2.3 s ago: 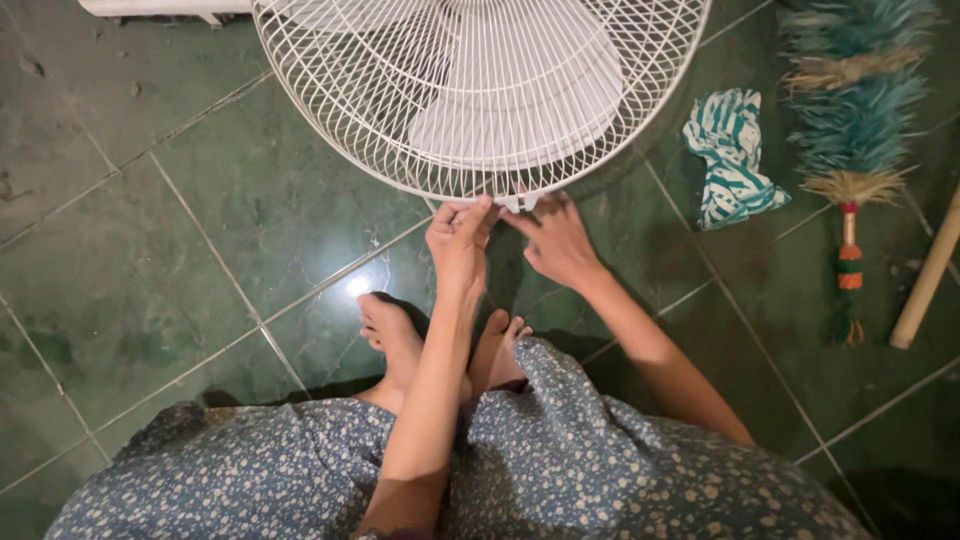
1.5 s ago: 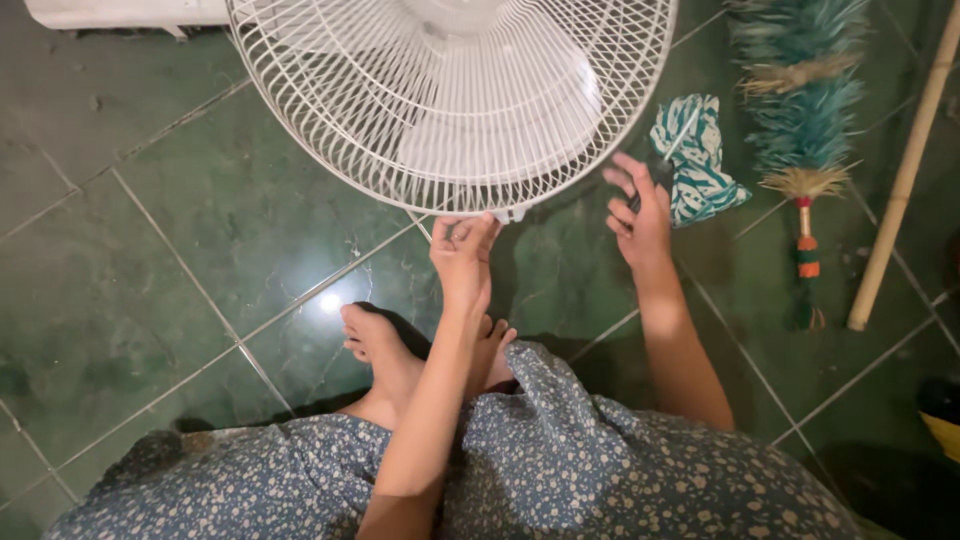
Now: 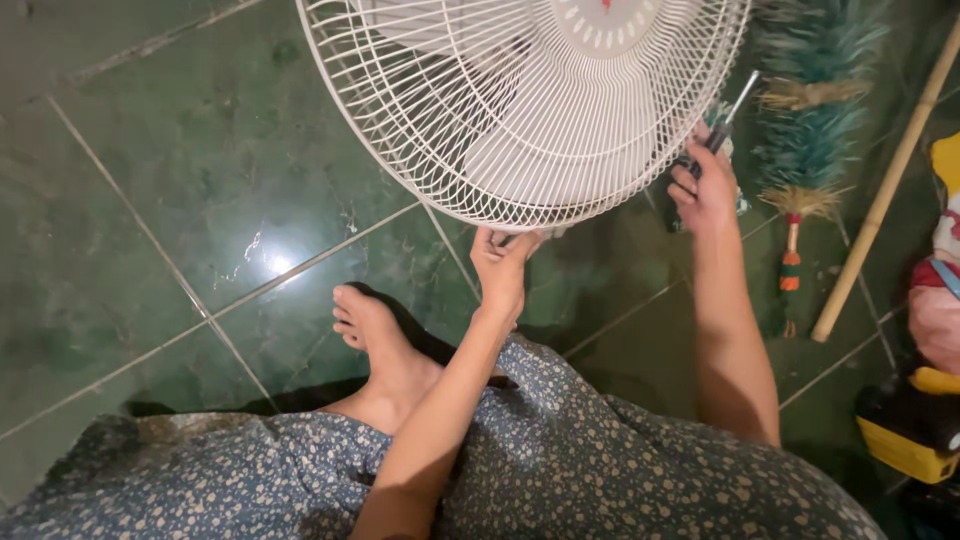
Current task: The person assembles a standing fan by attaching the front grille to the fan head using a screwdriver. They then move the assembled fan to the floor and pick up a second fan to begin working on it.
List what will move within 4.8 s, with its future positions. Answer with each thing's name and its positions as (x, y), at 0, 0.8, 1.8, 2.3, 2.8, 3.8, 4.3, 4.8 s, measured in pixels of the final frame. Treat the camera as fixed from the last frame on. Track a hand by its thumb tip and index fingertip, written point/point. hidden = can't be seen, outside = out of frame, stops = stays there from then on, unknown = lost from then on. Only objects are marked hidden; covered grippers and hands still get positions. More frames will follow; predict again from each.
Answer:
white Cosmos fan head with wire grille: (533, 67) (530, 58) (526, 71) (526, 78) (526, 85) (544, 80) (580, 36) (574, 21)
black-handled screwdriver: (718, 133) (713, 163) (642, 224) (646, 222) (648, 216) (665, 250) (674, 231) (690, 211)
left hand: (534, 235)/(516, 212) (535, 235)/(518, 210) (532, 223)/(518, 202) (536, 222)/(521, 204) (534, 224)/(518, 209) (570, 217)/(555, 205) (366, 61)/(364, 50) outside/(373, 2)
right hand: (694, 147)/(696, 125) (726, 164)/(707, 142) (686, 220)/(667, 213) (691, 220)/(671, 212) (694, 208)/(673, 202) (690, 199)/(678, 183) (670, 194)/(685, 164) (685, 184)/(691, 158)

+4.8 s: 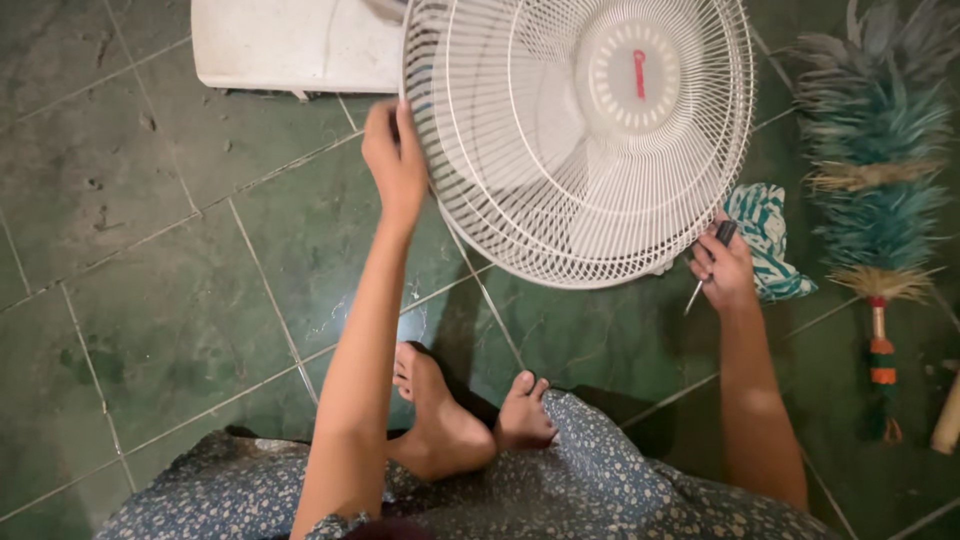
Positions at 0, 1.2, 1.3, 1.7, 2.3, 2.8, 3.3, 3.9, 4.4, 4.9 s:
white Cosmos fan head with wire grille: (578, 108) (529, 137) (532, 133) (535, 130) (526, 116) (526, 123) (527, 126) (536, 126) (502, 109) (498, 127)
black-handled screwdriver: (711, 262) (741, 212) (739, 214) (730, 220) (727, 218) (725, 212) (725, 207) (731, 235) (730, 253) (664, 238)
left hand: (404, 108)/(407, 113) (328, 198)/(352, 198) (325, 183)/(347, 185) (317, 154)/(340, 154) (321, 154)/(349, 158) (322, 152)/(346, 154) (325, 151)/(353, 160) (339, 140)/(355, 148) (351, 194)/(366, 187) (371, 257)/(382, 254)
right hand: (704, 238)/(708, 213) (723, 172)/(728, 143) (723, 171)/(730, 137) (719, 178)/(733, 138) (720, 177)/(736, 136) (717, 170)/(727, 135) (715, 167)/(722, 128) (755, 187)/(741, 169) (738, 287)/(737, 271) (658, 250)/(649, 239)

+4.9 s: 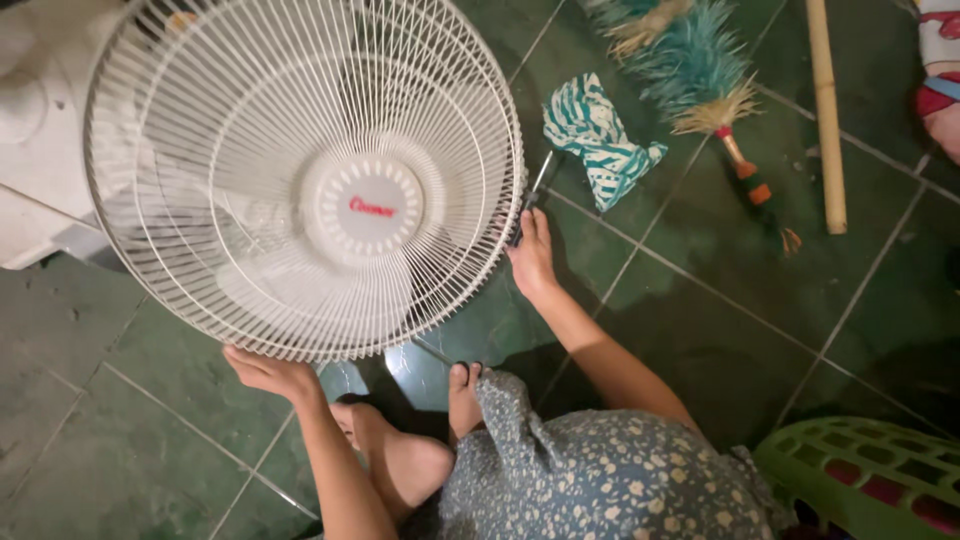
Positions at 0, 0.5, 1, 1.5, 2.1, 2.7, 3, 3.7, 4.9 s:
white Cosmos fan head with wire grille: (307, 168) (312, 167) (306, 154) (325, 131) (327, 132) (364, 134) (359, 144) (416, 147) outside
black-handled screwdriver: (531, 199) (534, 167) (536, 165) (549, 193) (558, 176) (556, 187) (570, 191) (707, 204) hidden
left hand: (227, 349)/(250, 336) (235, 350)/(213, 354) (537, 135)/(535, 99) (540, 120)/(529, 83) (545, 109)/(524, 61) (285, 31)/outside (186, 130)/(164, 126) (172, 179)/(160, 160) outside
right hand: (529, 214)/(520, 205) (532, 182)/(522, 175) (536, 185)/(533, 177) (554, 209)/(548, 200) (565, 193)/(560, 181) (530, 196)/(529, 185) (526, 212)/(546, 201) (655, 206)/(673, 217) outside

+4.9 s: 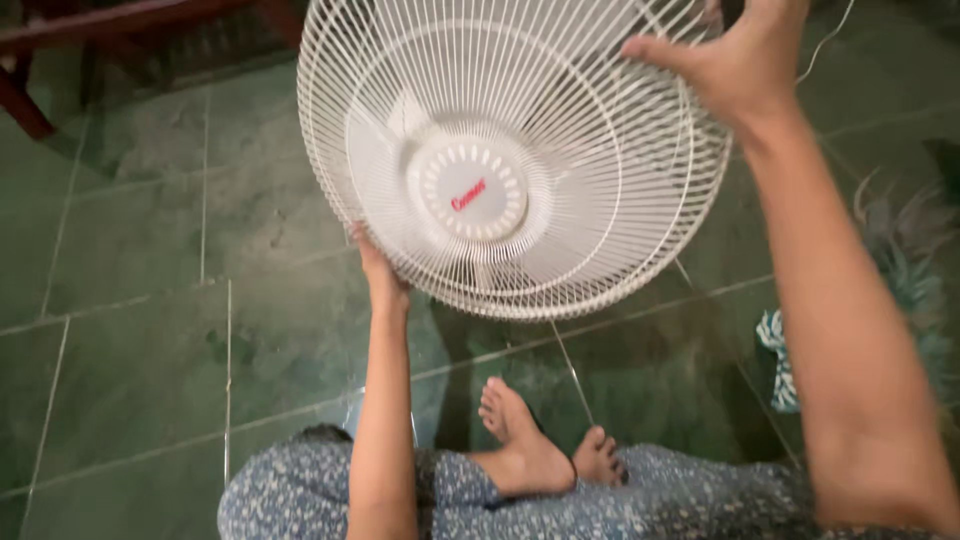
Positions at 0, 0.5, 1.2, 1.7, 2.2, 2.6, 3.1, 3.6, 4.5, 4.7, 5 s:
white Cosmos fan head with wire grille: (513, 135) (518, 124) (539, 128) (554, 132) (552, 133) (551, 134) (547, 134) (550, 128) (565, 124) stops
left hand: (354, 232)/(371, 213) (341, 237)/(372, 209) outside outside outside outside outside outside outside outside outside
right hand: (638, 55)/(719, 16) (623, 55)/outside (611, 39)/outside outside outside outside outside outside outside outside outside

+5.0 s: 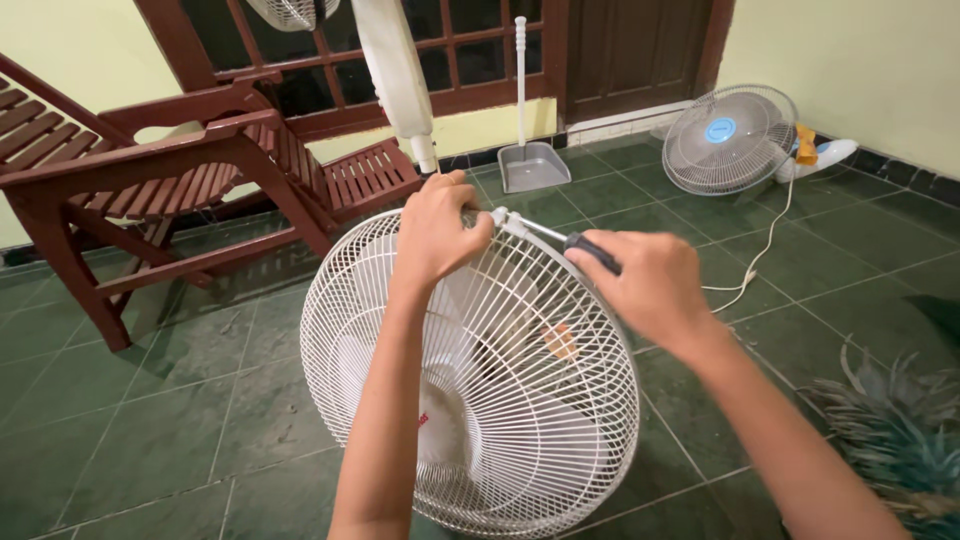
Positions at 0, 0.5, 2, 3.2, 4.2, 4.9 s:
black-handled screwdriver: (573, 241) (580, 243) (593, 247) (608, 246) (614, 251) (603, 248)
left hand: (484, 219)/(471, 216) (485, 219)/(476, 216) (508, 222)/(494, 218) (516, 224)/(502, 223) (527, 229)/(517, 219) (546, 225)/(531, 218)
right hand: (578, 257)/(587, 240) (586, 259)/(601, 242) (598, 260)/(609, 240) (613, 249)/(612, 260) (615, 259)/(621, 248) (598, 256)/(594, 234)

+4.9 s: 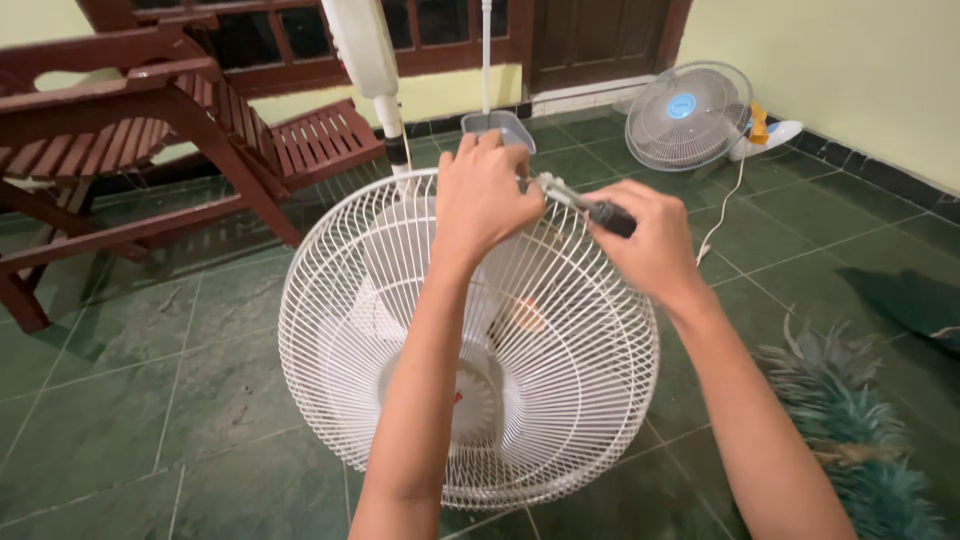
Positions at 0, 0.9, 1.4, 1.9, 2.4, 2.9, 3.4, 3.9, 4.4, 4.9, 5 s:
black-handled screwdriver: (594, 210) (589, 197) (589, 201) (599, 192) (594, 191) (601, 198) (618, 187) (638, 226) (627, 232) stops
left hand: (536, 186)/(520, 179) (520, 184)/(523, 179) (522, 185)/(524, 179) (527, 193)/(530, 184) (508, 183)/(518, 176) (529, 188)/(515, 170) (516, 190)/(519, 169) (492, 197)/(498, 178) (494, 194)/(500, 174) stops
right hand: (589, 219)/(585, 196) (578, 208)/(589, 206) (577, 209)/(589, 205) (575, 205)/(584, 187) (572, 199)/(584, 182) (589, 203)/(586, 185) (627, 201)/(626, 181) (643, 241)/(648, 210) (631, 246)/(642, 217) (628, 256)/(639, 228) (631, 255)/(643, 227)

